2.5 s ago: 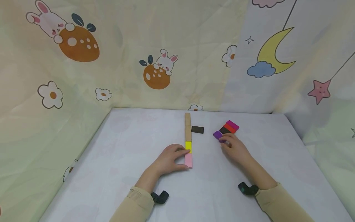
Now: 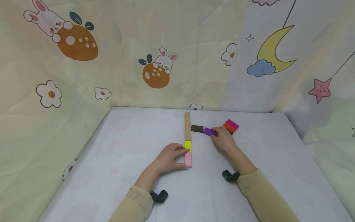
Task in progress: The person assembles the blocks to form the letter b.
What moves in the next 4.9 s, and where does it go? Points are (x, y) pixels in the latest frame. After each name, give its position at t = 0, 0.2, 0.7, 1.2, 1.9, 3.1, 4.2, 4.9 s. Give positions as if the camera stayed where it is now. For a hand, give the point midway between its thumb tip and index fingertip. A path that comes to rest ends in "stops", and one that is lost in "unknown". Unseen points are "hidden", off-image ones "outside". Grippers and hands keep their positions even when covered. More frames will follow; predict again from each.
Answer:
dark brown block: (231, 133) (231, 133) (231, 133) (231, 133) (225, 131) stops
right hand: (214, 133) (214, 133) (211, 133) (211, 132) (224, 132) (229, 138) (228, 139) (225, 142)

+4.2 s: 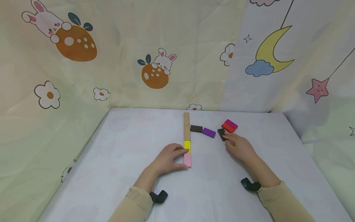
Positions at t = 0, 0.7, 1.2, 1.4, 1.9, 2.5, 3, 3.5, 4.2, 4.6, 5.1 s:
dark brown block: (222, 134) (223, 133) (228, 132) (228, 132) (225, 134) (227, 137) (227, 137) (225, 139) (218, 144) (215, 145) (213, 145)
right hand: (227, 139) (224, 142) (230, 137) (231, 136) (229, 138) (229, 139) (230, 138) (228, 139) (219, 144) (217, 146) (215, 145)

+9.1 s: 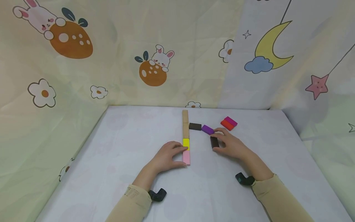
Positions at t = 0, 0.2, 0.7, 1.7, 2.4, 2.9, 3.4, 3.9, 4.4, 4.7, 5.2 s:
red block: (227, 125) (227, 125) (227, 125) (225, 124) (225, 129) (224, 129) (224, 129) (224, 130) (225, 130) (226, 132) (225, 141)
right hand: (213, 144) (214, 143) (215, 142) (228, 131) (231, 130) (229, 130) (227, 129) (228, 129) (228, 130) (228, 133) (227, 143)

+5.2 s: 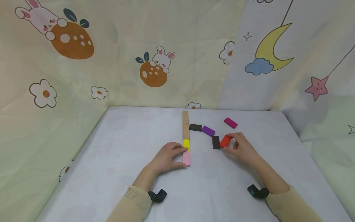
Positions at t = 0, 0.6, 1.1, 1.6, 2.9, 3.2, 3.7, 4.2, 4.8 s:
red block: (225, 142) (219, 151) (214, 155) stops
right hand: (227, 144) (221, 153) (217, 160) (216, 161) (216, 160) (216, 160) (218, 156) (238, 133) (238, 125)

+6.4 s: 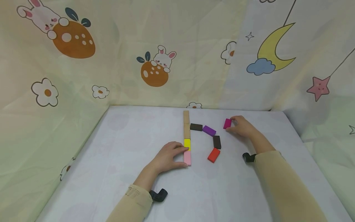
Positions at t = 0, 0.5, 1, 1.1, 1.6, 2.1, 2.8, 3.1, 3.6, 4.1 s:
magenta block: (227, 124) (227, 124) (228, 124) (228, 124) (230, 128) (229, 129) (228, 130) (229, 129) (229, 130) (229, 136)
right hand: (230, 124) (231, 124) (231, 125) (231, 125) (231, 128) (232, 129) (234, 129) (235, 129) (236, 130) (236, 137)

